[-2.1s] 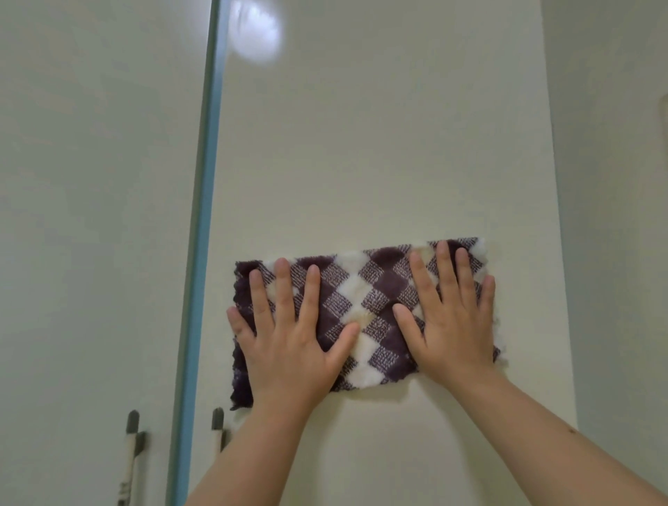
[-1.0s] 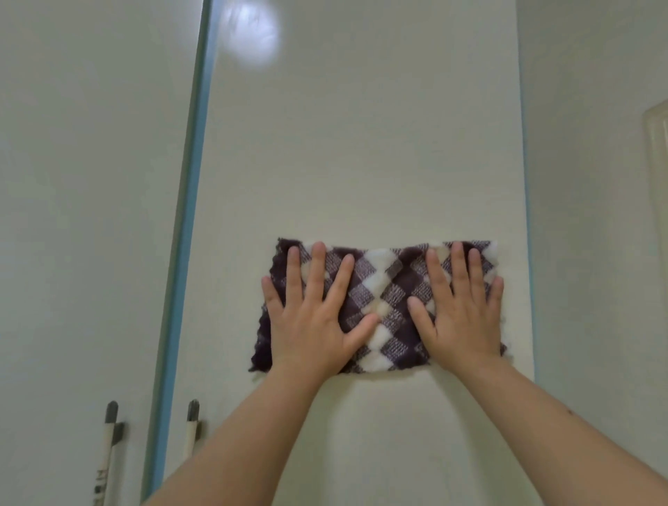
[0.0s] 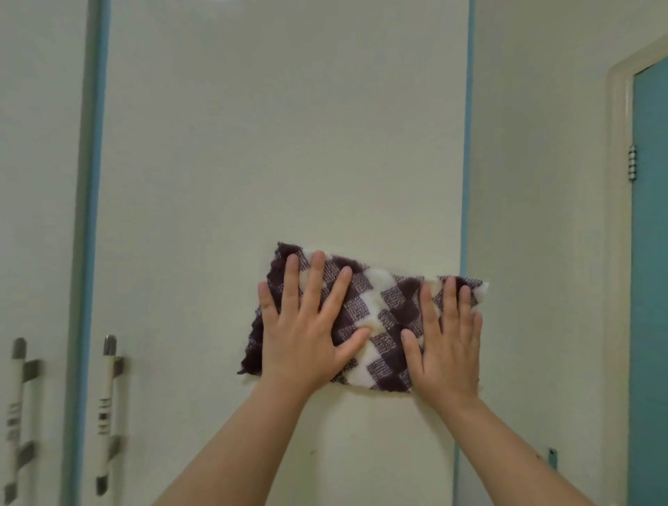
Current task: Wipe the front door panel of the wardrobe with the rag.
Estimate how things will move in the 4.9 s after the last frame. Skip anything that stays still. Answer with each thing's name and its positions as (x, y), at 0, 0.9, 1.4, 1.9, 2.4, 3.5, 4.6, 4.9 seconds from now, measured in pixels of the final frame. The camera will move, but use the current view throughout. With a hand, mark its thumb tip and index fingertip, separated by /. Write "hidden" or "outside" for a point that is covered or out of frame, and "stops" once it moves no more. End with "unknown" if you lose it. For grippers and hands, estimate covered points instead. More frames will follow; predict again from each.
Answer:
purple and white checkered rag: (367, 321) (361, 203) (360, 101) (362, 118) (359, 239) (265, 364) (339, 395) (369, 414)
left hand: (366, 325)/(339, 266) (353, 202)/(325, 137) (357, 96)/(330, 30) (360, 115)/(330, 51) (351, 242)/(321, 183) (243, 369)/(207, 308) (326, 397)/(298, 337) (352, 415)/(330, 356)
right hand: (408, 323)/(428, 280) (399, 193)/(424, 146) (399, 90)/(421, 42) (401, 110)/(423, 63) (395, 240)/(422, 196) (295, 356)/(305, 309) (379, 392)/(387, 347) (403, 411)/(415, 366)

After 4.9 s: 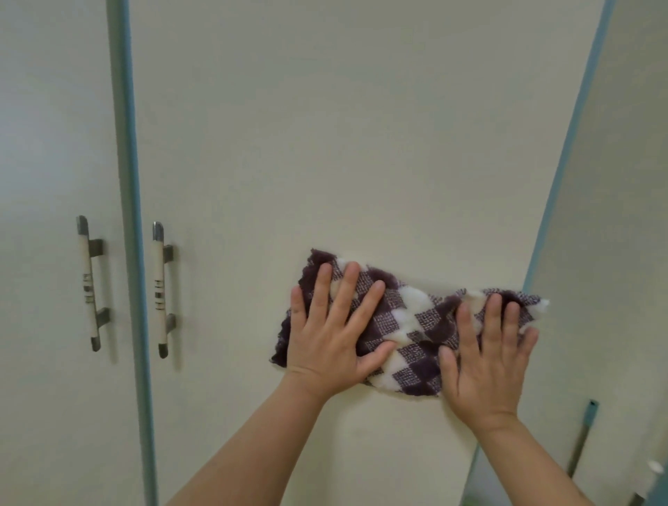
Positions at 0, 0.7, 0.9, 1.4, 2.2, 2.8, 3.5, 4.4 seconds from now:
purple and white checkered rag: (407, 334) (254, 373) (228, 375) (255, 398) (431, 419) (380, 427) (204, 443) (243, 495)
left hand: (390, 332)/(373, 272) (231, 390)/(171, 370) (210, 393)/(156, 387) (247, 428)/(189, 425) (429, 452)/(367, 461) (382, 468)/(326, 483) (204, 481)/(161, 496) outside
right hand: (444, 337)/(467, 294) (270, 361)/(253, 322) (234, 359)/(211, 320) (264, 386)/(229, 352) (430, 407)/(392, 383) (379, 421)/(339, 403) (203, 442)/(161, 419) (235, 504)/(197, 483)

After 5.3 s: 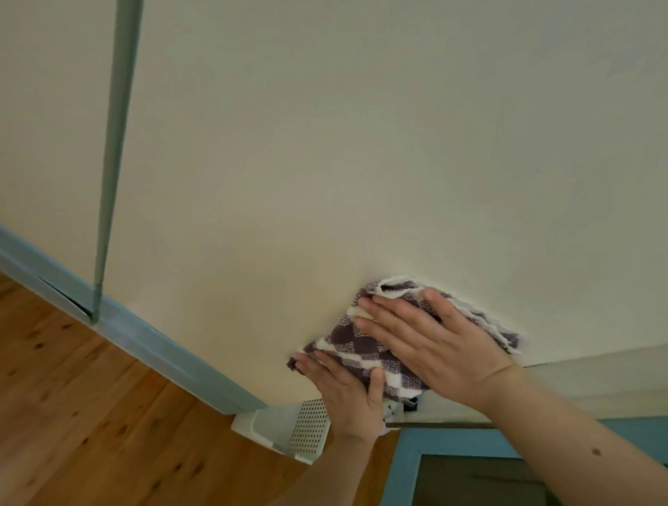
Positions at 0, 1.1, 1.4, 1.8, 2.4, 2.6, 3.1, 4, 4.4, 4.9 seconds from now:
purple and white checkered rag: (395, 342) (181, 224) (162, 221) (209, 277) (310, 363) (312, 368) (244, 334) (157, 275) (207, 316) (262, 353)
left hand: (377, 363)/(313, 344) (172, 246)/(120, 230) (148, 245)/(105, 231) (207, 302)/(164, 279) (299, 383)/(257, 363) (301, 386)/(257, 365) (238, 349)/(193, 336) (158, 301)/(118, 291) (199, 343)/(165, 329) (258, 378)/(221, 364)
right hand: (405, 342)/(362, 310) (166, 227)/(118, 180) (152, 225)/(104, 179) (208, 284)/(165, 249) (318, 378)/(285, 349) (325, 380)/(292, 354) (250, 352)/(211, 330) (141, 299)/(98, 271) (199, 339)/(165, 313) (262, 370)/(229, 347)

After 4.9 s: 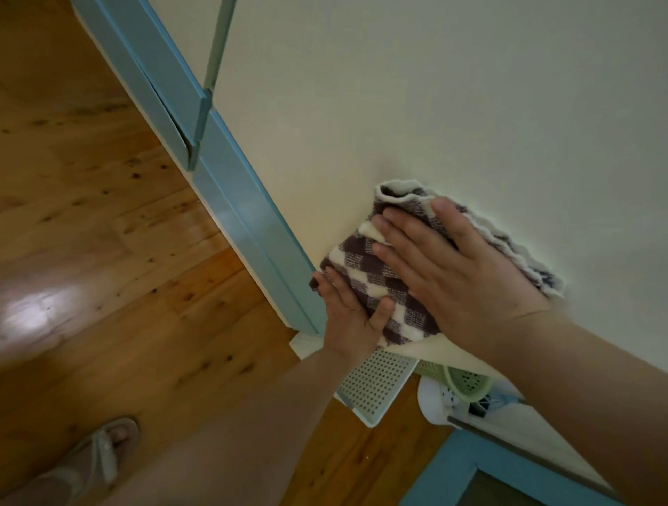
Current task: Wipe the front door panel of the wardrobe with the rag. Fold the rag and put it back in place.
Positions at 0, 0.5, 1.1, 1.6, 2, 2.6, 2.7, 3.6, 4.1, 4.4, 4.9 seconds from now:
purple and white checkered rag: (415, 265) (561, 349) hidden hidden hidden hidden hidden hidden hidden hidden hidden
left hand: (396, 302)/(329, 263) (554, 386)/(415, 319) unknown
right hand: (412, 291)/(380, 229) (607, 393)/(531, 315) unknown

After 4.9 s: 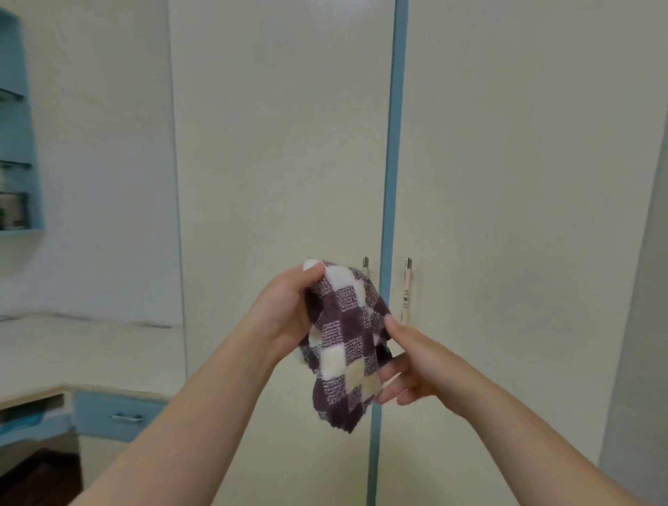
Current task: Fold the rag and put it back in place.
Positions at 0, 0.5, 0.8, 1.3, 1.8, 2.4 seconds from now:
purple and white checkered rag: (344, 339) (252, 343) (200, 330) (178, 291) (118, 297) (159, 330)
left hand: (326, 266)/(337, 275) (222, 291)/(223, 294) (173, 289)/(179, 288) (163, 260)/(158, 261) (111, 259)/(110, 264) (151, 309)/(149, 311)
right hand: (378, 315)/(368, 344) (293, 297)/(298, 273) (234, 314)/(240, 274) (212, 282)/(200, 272) (136, 280)/(131, 280) (179, 313)/(182, 312)

